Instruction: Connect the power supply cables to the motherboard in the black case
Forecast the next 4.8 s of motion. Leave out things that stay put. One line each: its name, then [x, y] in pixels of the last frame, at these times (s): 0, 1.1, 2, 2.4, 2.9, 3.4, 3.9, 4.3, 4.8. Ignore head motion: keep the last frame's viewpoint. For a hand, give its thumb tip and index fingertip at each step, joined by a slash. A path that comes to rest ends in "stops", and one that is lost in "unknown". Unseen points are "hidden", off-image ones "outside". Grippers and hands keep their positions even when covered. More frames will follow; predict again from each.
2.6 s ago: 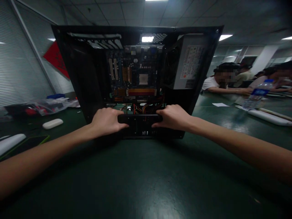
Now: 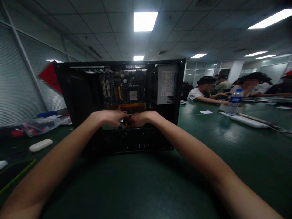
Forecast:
multicolored power cable bundle with connector: [128, 120] [159, 118] [158, 121] [159, 119] [156, 119] [157, 117] [156, 116] [154, 117] [154, 113]
left hand: [121, 123]/[128, 121] [147, 148]/[160, 111] [147, 134]/[168, 113] [147, 123]/[165, 107] [148, 119]/[158, 100] [148, 119]/[159, 98] [146, 117]/[159, 98] [142, 117]/[155, 99] [140, 114]/[154, 92]
right hand: [130, 127]/[130, 125] [161, 131]/[166, 129] [158, 128]/[162, 123] [155, 122]/[161, 119] [149, 120]/[152, 115] [151, 116]/[150, 113] [150, 112]/[148, 111] [147, 114]/[145, 113] [146, 106]/[144, 106]

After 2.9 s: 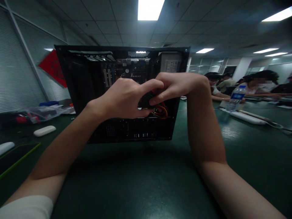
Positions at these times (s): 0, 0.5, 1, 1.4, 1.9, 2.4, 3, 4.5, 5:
multicolored power cable bundle with connector: [156, 107] [157, 105] [157, 104] [154, 105] [154, 101] [150, 99] [147, 99] [147, 103] [148, 104]
left hand: [148, 107]/[159, 88] [149, 106]/[160, 87] [147, 105]/[161, 86] [142, 104]/[157, 87] [141, 102]/[156, 80] [140, 98]/[148, 79] [138, 97]/[142, 81] [138, 98]/[139, 81] [139, 99]/[139, 82]
right hand: [150, 106]/[152, 104] [151, 103]/[150, 102] [150, 99]/[149, 100] [147, 101]/[145, 102] [147, 93]/[145, 94] [139, 91]/[136, 91] [133, 94]/[127, 88] [133, 98]/[127, 86] [134, 99]/[128, 88]

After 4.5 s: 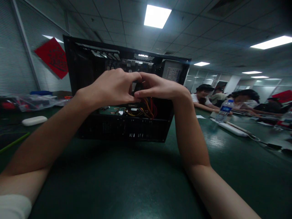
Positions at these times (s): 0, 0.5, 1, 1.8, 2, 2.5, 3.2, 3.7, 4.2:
left hand: [139, 98]/[142, 83] [140, 100]/[141, 84] [141, 101]/[140, 82] [143, 103]/[142, 83] [143, 103]/[142, 84] [142, 103]/[141, 87] [138, 106]/[140, 94] [139, 108]/[141, 94] [139, 106]/[142, 91]
right hand: [135, 98]/[130, 86] [135, 98]/[131, 87] [136, 99]/[130, 89] [134, 98]/[129, 91] [134, 99]/[129, 91] [134, 99]/[129, 91] [139, 100]/[135, 93] [140, 101]/[134, 94] [138, 99]/[134, 93]

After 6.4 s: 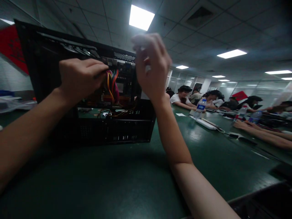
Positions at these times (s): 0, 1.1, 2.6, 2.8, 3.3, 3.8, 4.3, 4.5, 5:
multicolored power cable bundle with connector: [112, 83] [113, 106] [116, 111] [117, 112] [114, 113] stops
left hand: [109, 75]/[108, 69] [112, 101]/[115, 104] [112, 107]/[112, 109] [112, 107]/[112, 108] [113, 108]/[113, 108] stops
right hand: [130, 85]/[123, 82] [123, 103]/[119, 104] [128, 106]/[125, 105] [127, 110]/[125, 110] [123, 111]/[120, 111] [119, 107]/[116, 108] stops

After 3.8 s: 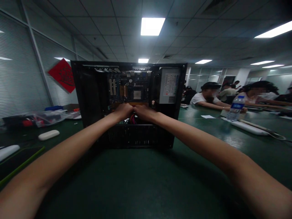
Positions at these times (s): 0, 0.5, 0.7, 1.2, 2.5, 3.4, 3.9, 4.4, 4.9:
right hand: [138, 112]/[135, 113] [137, 112]/[134, 113] [137, 112]/[135, 112] [138, 111]/[135, 112] [137, 112]/[134, 112] [137, 112]/[133, 112] [142, 113]/[140, 114] stops

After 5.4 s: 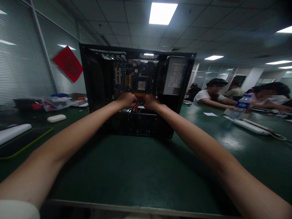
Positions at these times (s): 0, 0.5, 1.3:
left hand: [135, 103]/[136, 104] [134, 103]/[135, 105] [102, 112]/[98, 109]
right hand: [145, 105]/[144, 104] [141, 105]/[142, 107] [154, 121]/[154, 117]

